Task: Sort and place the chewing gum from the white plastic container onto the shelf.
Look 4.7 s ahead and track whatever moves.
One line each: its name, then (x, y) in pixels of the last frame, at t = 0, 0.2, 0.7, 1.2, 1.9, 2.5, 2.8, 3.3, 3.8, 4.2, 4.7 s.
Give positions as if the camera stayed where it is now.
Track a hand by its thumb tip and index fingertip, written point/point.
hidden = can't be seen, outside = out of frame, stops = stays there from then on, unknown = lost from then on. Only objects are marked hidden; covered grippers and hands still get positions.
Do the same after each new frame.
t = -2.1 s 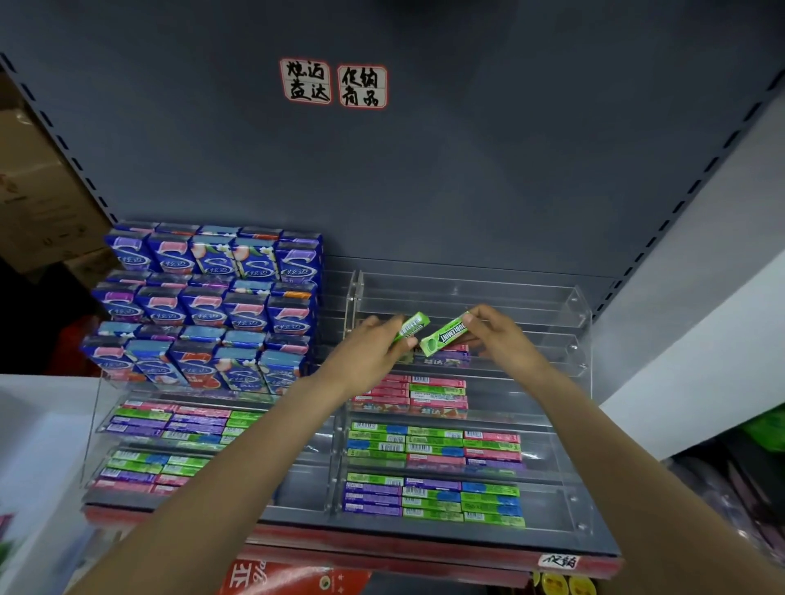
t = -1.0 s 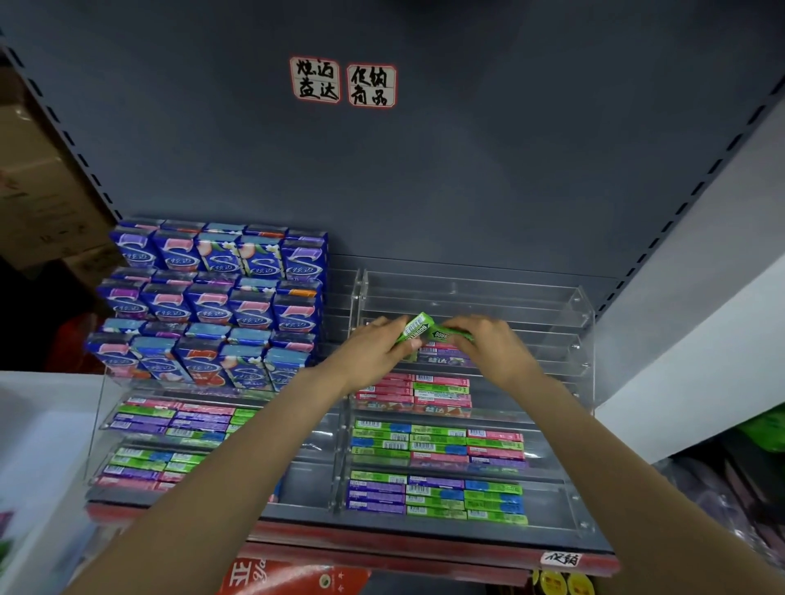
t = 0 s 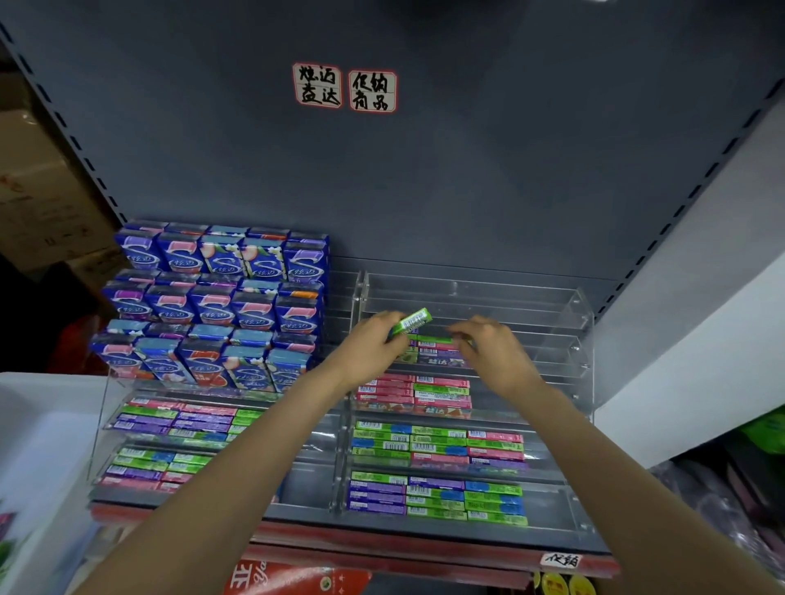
green and blue gum pack: (411, 323) (407, 312) (434, 320) (456, 323) (443, 330) (439, 334) hidden hidden hidden hidden hidden
green and blue Doublemint pack: hidden hidden hidden hidden hidden hidden hidden hidden (47, 552) (47, 552) (45, 527)
left hand: (410, 332)/(415, 334) (407, 329)/(414, 313) (424, 330)/(428, 318) (421, 346)/(421, 319) (415, 346)/(432, 331) (423, 358)/(431, 325) (361, 351)/(370, 318) outside outside outside outside
right hand: (457, 335)/(447, 324) (458, 339)/(449, 328) (455, 335)/(453, 316) (473, 323)/(470, 325) (445, 330)/(438, 305) (446, 354)/(451, 326) (393, 348)/(387, 329) outside outside/(2, 517) (28, 521)/(36, 495) (20, 524)/(42, 489)

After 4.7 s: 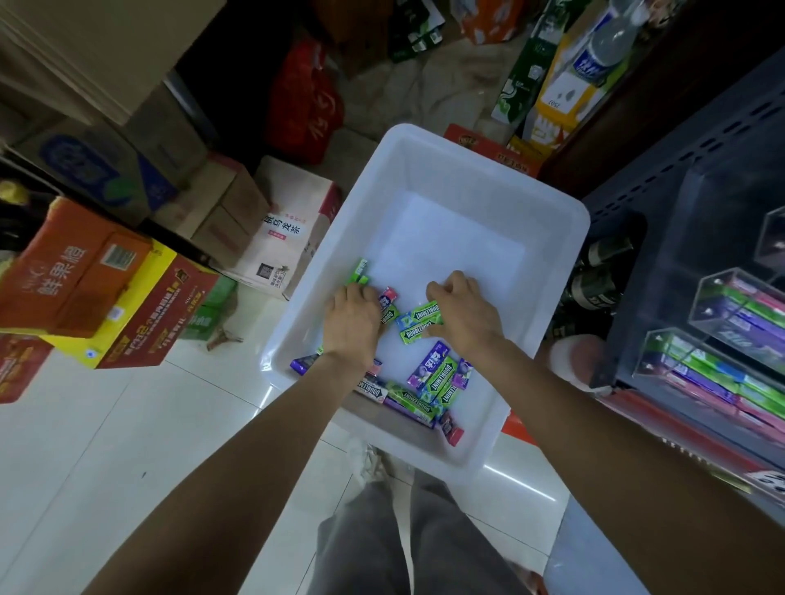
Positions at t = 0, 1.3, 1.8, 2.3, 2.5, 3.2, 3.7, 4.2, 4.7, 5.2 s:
green and blue Doublemint pack: (421, 328) outside outside outside outside outside stops
green Doublemint gum pack: (418, 317) outside outside outside outside outside outside outside outside outside
green Doublemint gum pack: (389, 315) outside outside outside outside outside outside outside outside outside
pink Extra gum pack: (385, 301) (769, 215) outside outside outside outside outside outside outside outside
left hand: (375, 347)/(363, 313) outside outside outside outside outside outside outside outside outside
right hand: (422, 324)/(434, 294) outside outside outside outside outside outside outside outside outside

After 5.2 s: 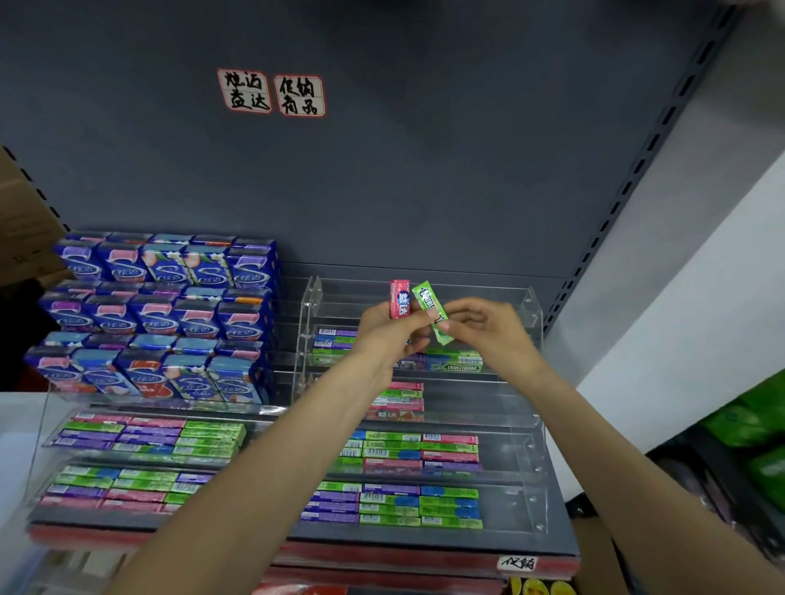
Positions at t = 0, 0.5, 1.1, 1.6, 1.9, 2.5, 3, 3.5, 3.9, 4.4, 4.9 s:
green Doublemint gum pack: (433, 313) (444, 347) (447, 347) (451, 348) (451, 348) (451, 348) (451, 348) hidden hidden hidden hidden
pink Extra gum pack: (400, 303) (384, 312) (405, 330) (449, 328) (453, 332) (455, 339) (441, 340) (441, 340) hidden hidden hidden
left hand: (435, 310)/(429, 308) (393, 312)/(396, 307) (405, 325)/(399, 304) (448, 328)/(448, 317) (418, 335)/(433, 313) (429, 353)/(443, 330) (406, 343)/(411, 322) outside outside outside outside
right hand: (437, 325)/(433, 313) (458, 346)/(450, 337) (461, 339)/(456, 335) (468, 333)/(466, 329) (478, 332)/(477, 330) (478, 338)/(476, 333) (444, 339)/(442, 329) (63, 412)/(60, 405) outside outside outside

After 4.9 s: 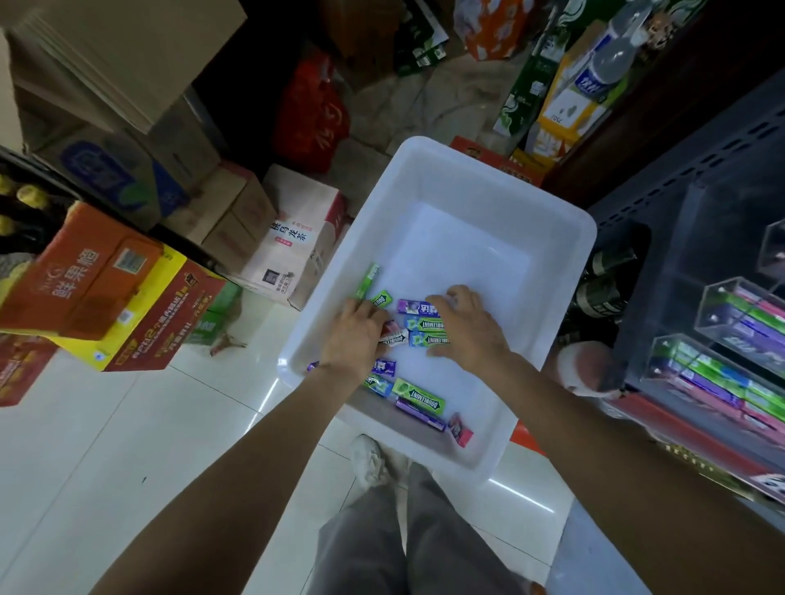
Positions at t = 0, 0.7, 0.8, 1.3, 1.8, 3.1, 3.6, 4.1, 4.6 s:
purple Extra gum pack: (418, 308) (443, 297) (443, 297) (441, 287) (573, 272) outside outside outside outside
green and blue Doublemint pack: (426, 324) (437, 309) (438, 309) (431, 297) (541, 278) outside outside outside outside
green and blue Doublemint pack: (428, 339) (431, 320) (431, 320) (425, 309) (521, 298) outside outside outside outside
white and pink gum pack: (394, 336) (403, 320) (403, 319) (406, 308) (502, 278) outside outside outside outside
left hand: (386, 339)/(389, 308) (388, 319)/(386, 296) (389, 316)/(388, 298) (415, 297)/(417, 301) (542, 272)/(539, 271) outside outside outside outside
right hand: (428, 348)/(431, 299) (431, 338)/(458, 303) (431, 338)/(458, 304) (415, 320)/(445, 297) (563, 286)/(573, 285) outside outside outside outside

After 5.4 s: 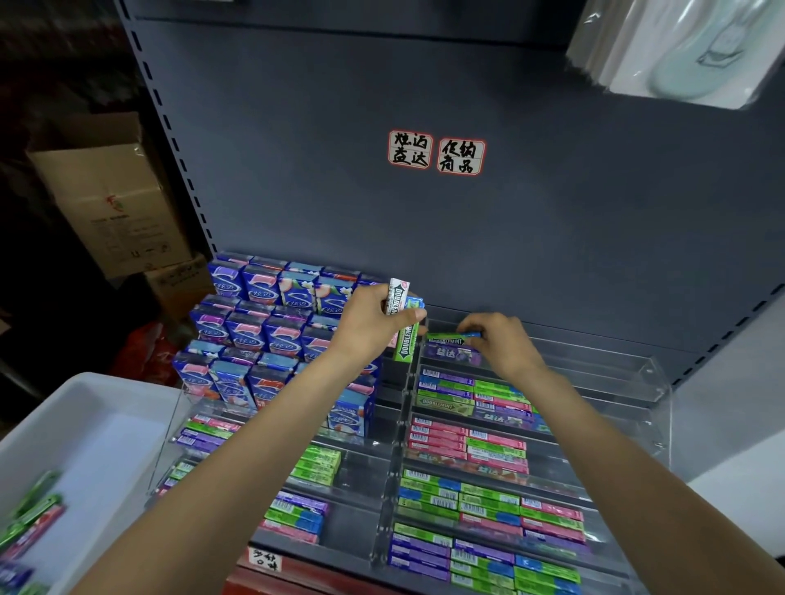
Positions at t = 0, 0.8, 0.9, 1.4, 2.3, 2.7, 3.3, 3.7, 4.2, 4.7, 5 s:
green and blue Doublemint pack: (408, 331) (419, 332) (419, 332) (444, 328) (451, 338) (456, 338) stops
white and pink gum pack: (396, 307) (407, 307) (408, 308) (423, 309) (419, 316) (429, 317) (458, 318) (477, 312) (461, 331) (451, 331) (451, 331)
left hand: (423, 309)/(417, 309) (433, 312)/(427, 307) (434, 312)/(428, 308) (453, 307)/(451, 301) (426, 301)/(441, 291) (423, 302)/(427, 293) (447, 313)/(442, 304) (444, 325)/(446, 307) (436, 347)/(454, 324) (429, 354)/(451, 326) (432, 350)/(445, 325)
right hand: (468, 335)/(458, 329) (465, 341)/(459, 334) (465, 341)/(461, 334) (443, 331)/(444, 296) (471, 334)/(462, 329) (471, 335)/(465, 326) (482, 309)/(468, 328) (490, 319)/(489, 329) (484, 328)/(483, 325) (461, 352)/(467, 328) (460, 349)/(463, 322)

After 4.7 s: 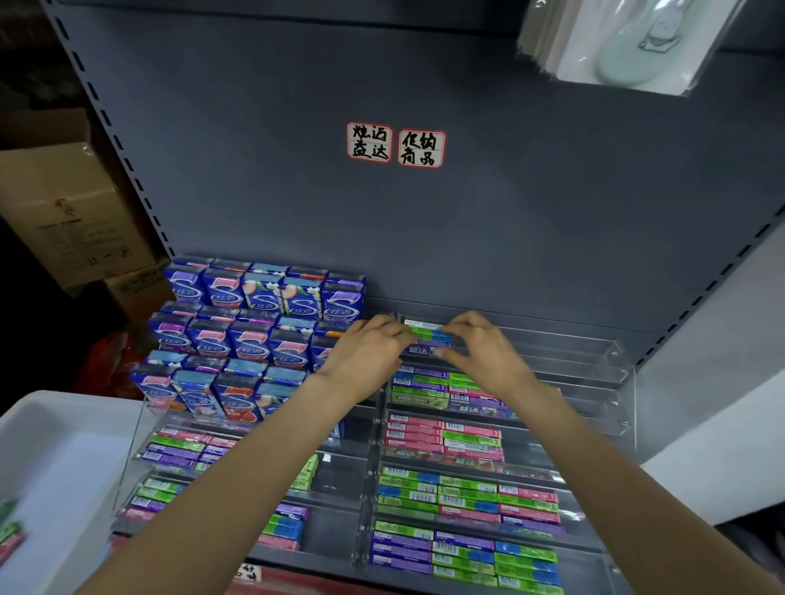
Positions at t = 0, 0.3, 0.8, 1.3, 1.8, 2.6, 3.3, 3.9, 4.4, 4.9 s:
purple Extra gum pack: hidden hidden hidden outside (75, 521) (63, 523) outside (199, 379) (488, 333) (479, 355)
green and pink gum pack pair: outside outside outside outside outside (37, 528) outside (189, 343) (409, 300) (420, 302)
left hand: (402, 350)/(423, 321) (405, 346)/(417, 320) (173, 398)/(181, 388) outside outside/(2, 531) (16, 541)/(34, 521) outside (177, 359)/(199, 352) (403, 310)/(411, 302) (414, 311)/(421, 305)
right hand: (434, 346)/(440, 322) (433, 343)/(435, 316) (215, 385)/(209, 375) outside (20, 573)/(52, 522) (42, 543)/(63, 536) outside (215, 368)/(206, 351) (511, 337)/(493, 323) (481, 356)/(467, 343)

